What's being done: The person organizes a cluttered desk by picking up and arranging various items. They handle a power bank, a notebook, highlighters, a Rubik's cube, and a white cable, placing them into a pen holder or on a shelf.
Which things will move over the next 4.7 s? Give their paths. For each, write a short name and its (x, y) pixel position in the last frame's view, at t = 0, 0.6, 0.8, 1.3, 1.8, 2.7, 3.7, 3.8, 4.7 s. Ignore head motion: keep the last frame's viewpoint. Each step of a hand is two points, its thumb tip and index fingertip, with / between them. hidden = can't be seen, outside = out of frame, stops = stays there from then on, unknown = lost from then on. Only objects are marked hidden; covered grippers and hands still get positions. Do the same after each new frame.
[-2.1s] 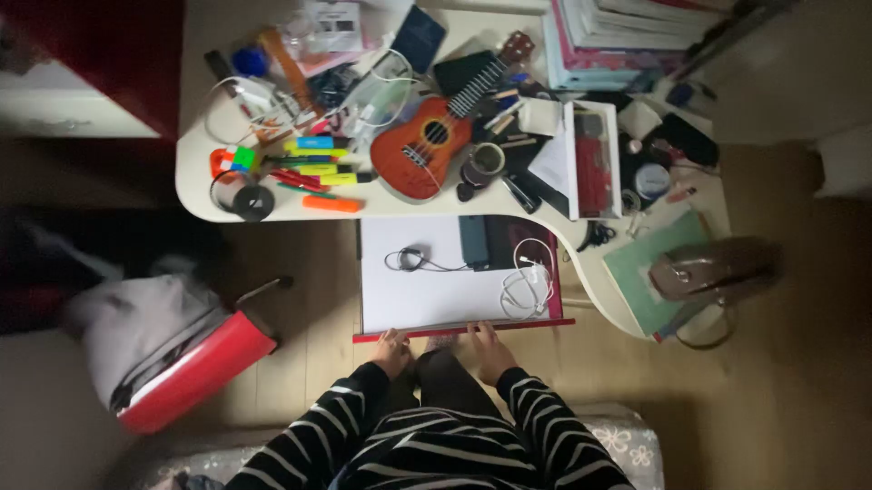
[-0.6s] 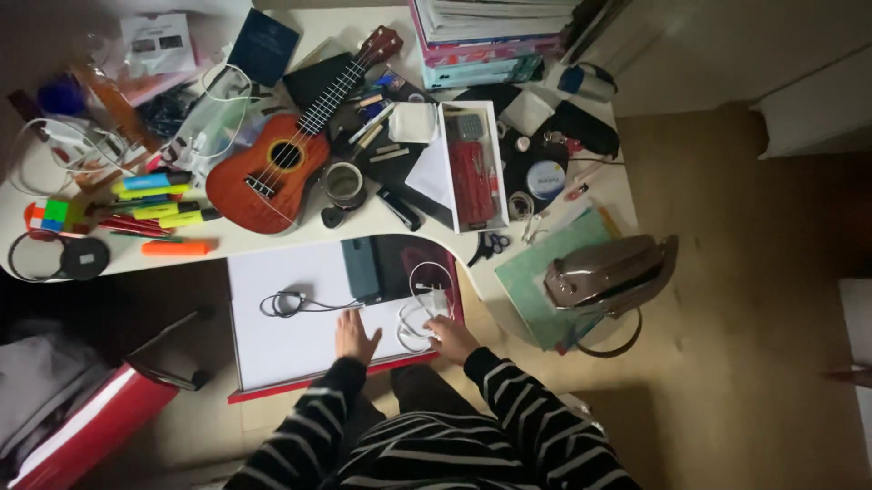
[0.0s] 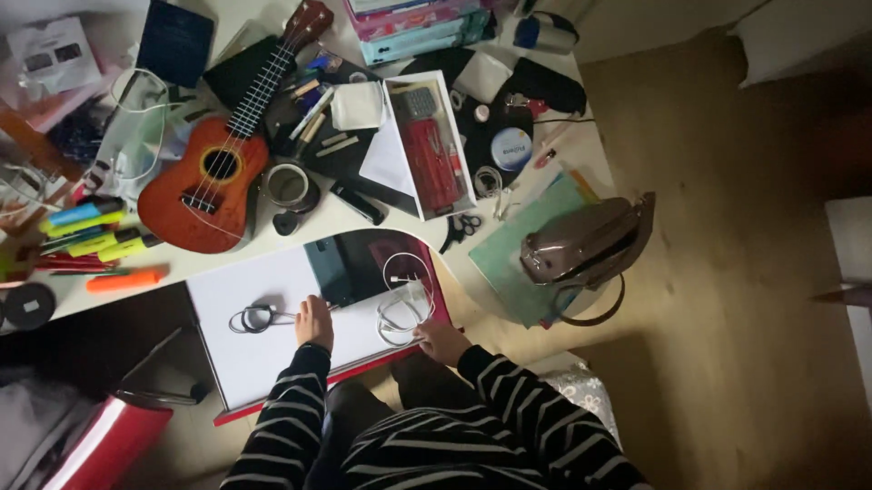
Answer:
black cable: (278, 317) (283, 320) (286, 318) (286, 321) (297, 321) (271, 323) (264, 339) (259, 342) (251, 332)
smartwatch with grey band: (256, 317) (256, 317) (256, 317) (256, 317) (256, 317) (256, 317) (276, 319) (272, 321) (266, 314)
left hand: (327, 311)/(322, 304) (333, 313)/(335, 307) (344, 315)/(346, 311) (332, 339)/(319, 312) (337, 357)/(329, 324) (335, 371)/(323, 352) (333, 382)/(313, 368) (332, 375)/(310, 368) (277, 334)/(264, 330)
right hand: (419, 344)/(413, 335) (412, 343)/(406, 335) (407, 339)/(399, 331) (399, 325)/(392, 319) (381, 318)/(373, 311) (319, 315)/(288, 315) (327, 324)/(293, 312) (326, 325)/(290, 312) (321, 330)/(291, 308)

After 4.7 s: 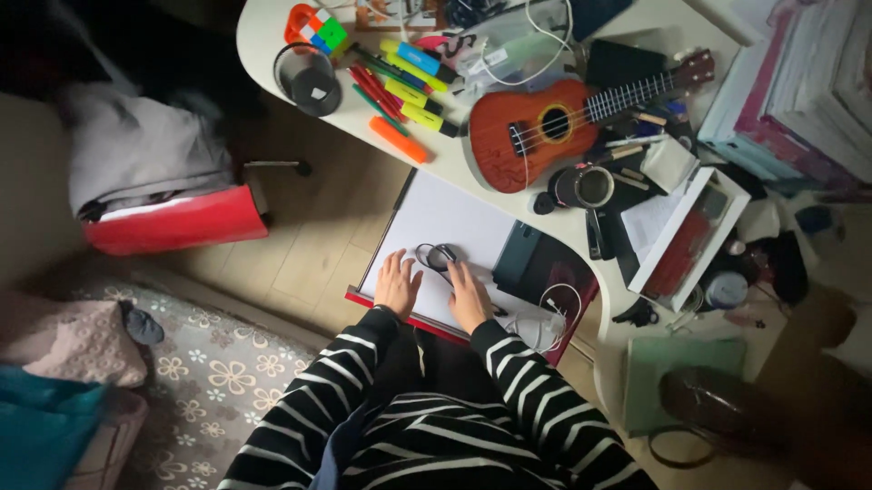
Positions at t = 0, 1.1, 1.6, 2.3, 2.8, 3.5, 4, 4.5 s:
smartwatch with grey band: (439, 256) (442, 258) (462, 275) (551, 227) (571, 243) stops
phone in dark teal case: (516, 255) (516, 255) (516, 255) (516, 255) (502, 258) (487, 281) (583, 282) (646, 208)
left hand: (422, 273)/(414, 261) (424, 269)/(422, 265) (434, 280)/(434, 270) (439, 296)/(446, 290) (503, 287)/(484, 242) (467, 298)/(459, 290) (505, 345)/(513, 328) (479, 338)/(488, 344)
right hand: (454, 295)/(448, 261) (455, 287)/(463, 268) (453, 289)/(462, 280) (534, 235)/(533, 243) (502, 303)/(508, 303) (481, 288)/(485, 294) (584, 281)/(580, 282) (633, 204)/(650, 205)

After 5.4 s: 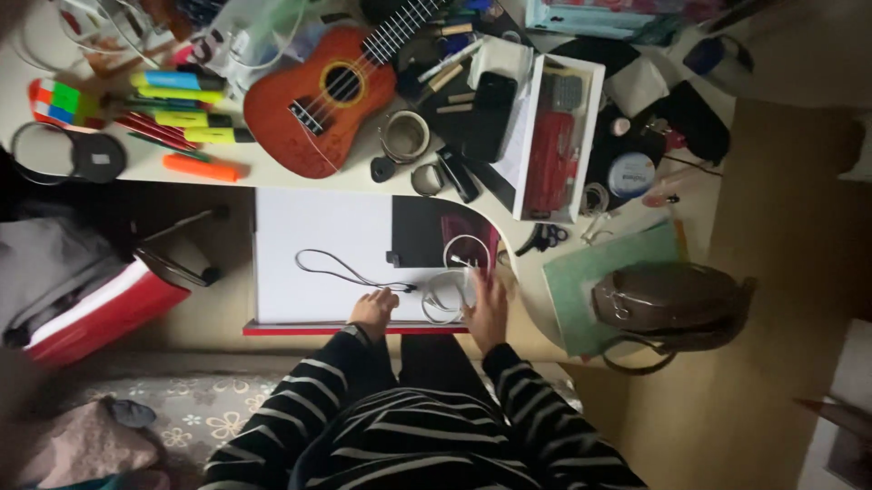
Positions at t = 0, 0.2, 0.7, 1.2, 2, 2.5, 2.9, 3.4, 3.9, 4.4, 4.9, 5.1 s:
black cable: (346, 272) (346, 272) (346, 272) (346, 272) (354, 278) (354, 279) (350, 287) (342, 298) (341, 298) (344, 296) (383, 277) (393, 273)
white charger with cable: (455, 283) (450, 286) (448, 285) (445, 283) (451, 285) (445, 291) (441, 293) (443, 289) (441, 290) (438, 288) stops
left hand: (394, 302)/(394, 305) (388, 312)/(394, 311) (393, 317)/(400, 315) (389, 314)/(394, 312) (392, 302)/(395, 303) (388, 305)/(389, 287) (389, 295)/(388, 290) (384, 291)/(383, 286) (380, 292)/(381, 289) (384, 287)/(383, 286) (383, 284)/(381, 277) (390, 287)/(390, 283)
right hand: (460, 304)/(474, 268) (457, 293)/(469, 262) (452, 291)/(466, 272) (447, 288)/(461, 264) (453, 292)/(465, 260) (452, 296)/(461, 266) (449, 294)/(457, 268) (452, 290)/(460, 270) (451, 289)/(460, 269) (447, 287)/(455, 266) (440, 285)/(453, 260) (408, 279)/(406, 263)

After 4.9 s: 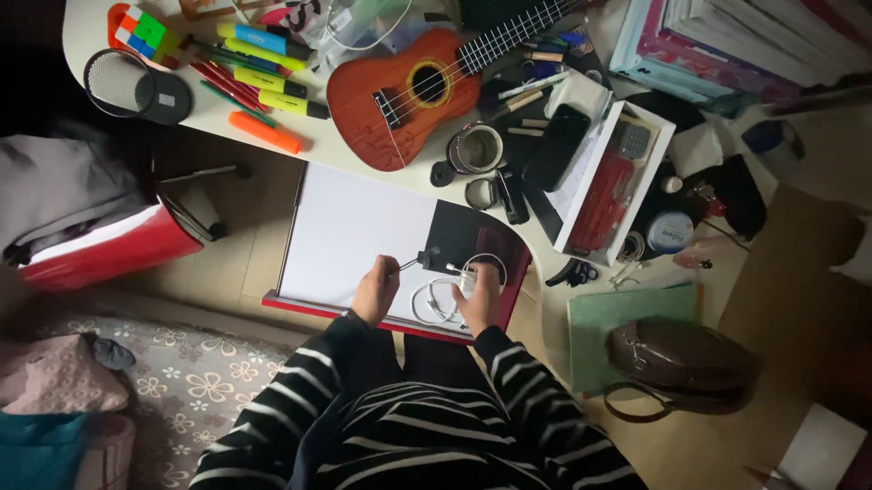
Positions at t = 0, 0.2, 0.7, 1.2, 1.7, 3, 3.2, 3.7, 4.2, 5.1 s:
black cable: (401, 268) (415, 266) (416, 274) (424, 280) (541, 201) (562, 168) (562, 168) (562, 168) hidden hidden
white charger with cable: (459, 287) (465, 289) (465, 289) (465, 289) (465, 289) (450, 291) (449, 292) (446, 290) (555, 159) (525, 172)
left hand: (397, 275)/(397, 268) (407, 279)/(408, 275) (406, 291)/(411, 299) (427, 287)/(426, 312) (416, 293)/(420, 290) (397, 297)/(400, 291) (396, 300)/(398, 294) (400, 303)/(403, 298) (397, 296)/(399, 290) (398, 303)/(400, 295)
right hand: (453, 288)/(472, 266) (430, 275)/(430, 259) (443, 253)/(437, 250) (420, 273)/(413, 274) (533, 203)/(531, 201) (452, 293)/(466, 253) (452, 293)/(464, 260) (455, 286)/(463, 255) (557, 180)/(590, 151) (577, 189)/(607, 157)

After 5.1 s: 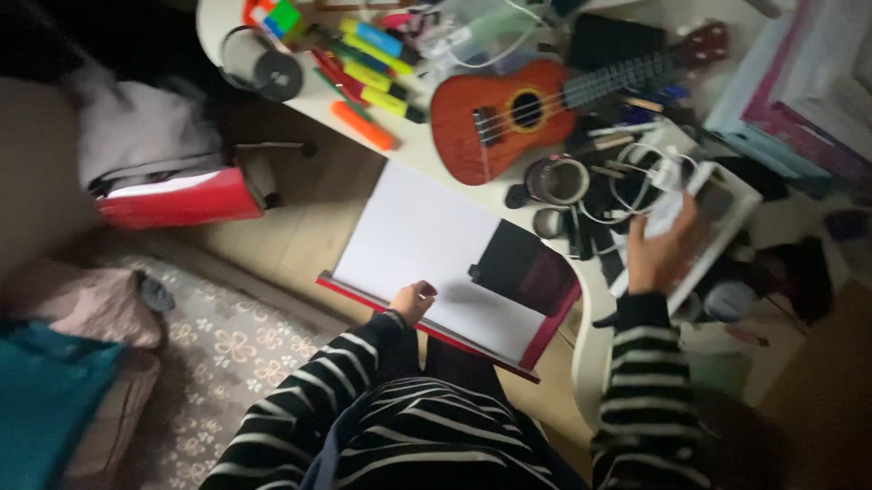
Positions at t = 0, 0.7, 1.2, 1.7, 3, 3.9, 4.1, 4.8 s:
black plastic sheet: (522, 267) (504, 268) (507, 266) (506, 265) (483, 263) (446, 258) (442, 259) (418, 260)
pink ruler: (552, 325) (546, 314) (555, 296) (556, 294) (502, 286) (491, 317) (487, 316) (455, 298)
left hand: (434, 298)/(436, 292) (425, 297)/(426, 289) (428, 307)/(431, 299) (426, 307)/(430, 299) (429, 311)/(430, 292) (442, 284)/(425, 276) (429, 284)/(417, 277) (416, 292)/(415, 288)
right hand: (646, 221)/(685, 196) (503, 304)/(518, 283) (520, 306)/(552, 292) (523, 304)/(554, 290) (499, 303)/(519, 280) (462, 299)/(479, 278) (456, 301)/(471, 279) (447, 296)/(456, 298)

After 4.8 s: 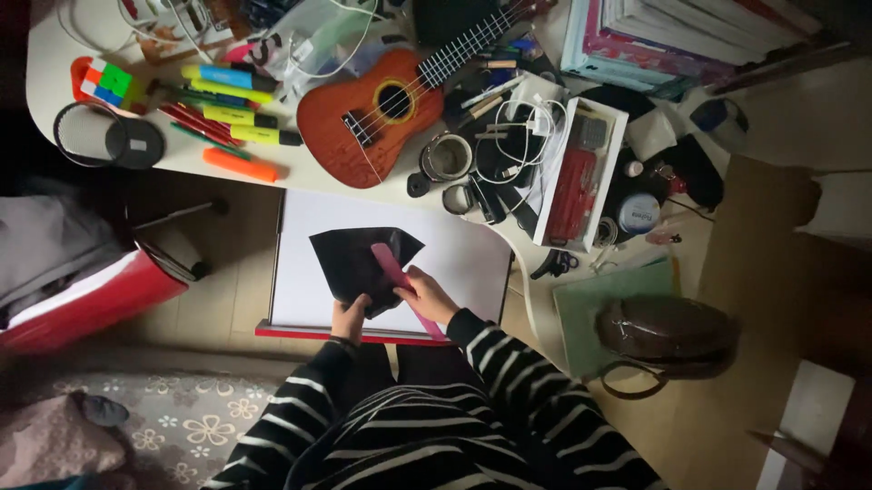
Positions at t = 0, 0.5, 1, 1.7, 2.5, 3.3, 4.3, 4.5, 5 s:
black plastic sheet: (362, 265) (496, 156) (543, 112) (546, 97) (546, 97) hidden hidden hidden hidden
pink ruler: (406, 289) (528, 182) (587, 156) hidden hidden hidden hidden hidden hidden
orange highlighter: (241, 165) (241, 165) (241, 165) (241, 165) (241, 165) (211, 167) (11, 142) (13, 145) outside
left hand: (369, 296)/(366, 293) (489, 213)/(484, 201) (499, 261)/(490, 229) (309, 348)/(307, 338) (102, 209)/(48, 171) (84, 182)/(78, 180) (62, 201)/(40, 185) (58, 199)/(36, 183) (41, 203)/(9, 178)
right hand: (396, 289)/(406, 288) (523, 199)/(525, 193) (573, 142)/(599, 131) (514, 173)/(562, 135) (196, 163)/(168, 117) (224, 181)/(224, 167) (26, 148)/(6, 133) (26, 153)/(5, 139) (10, 88)/outside

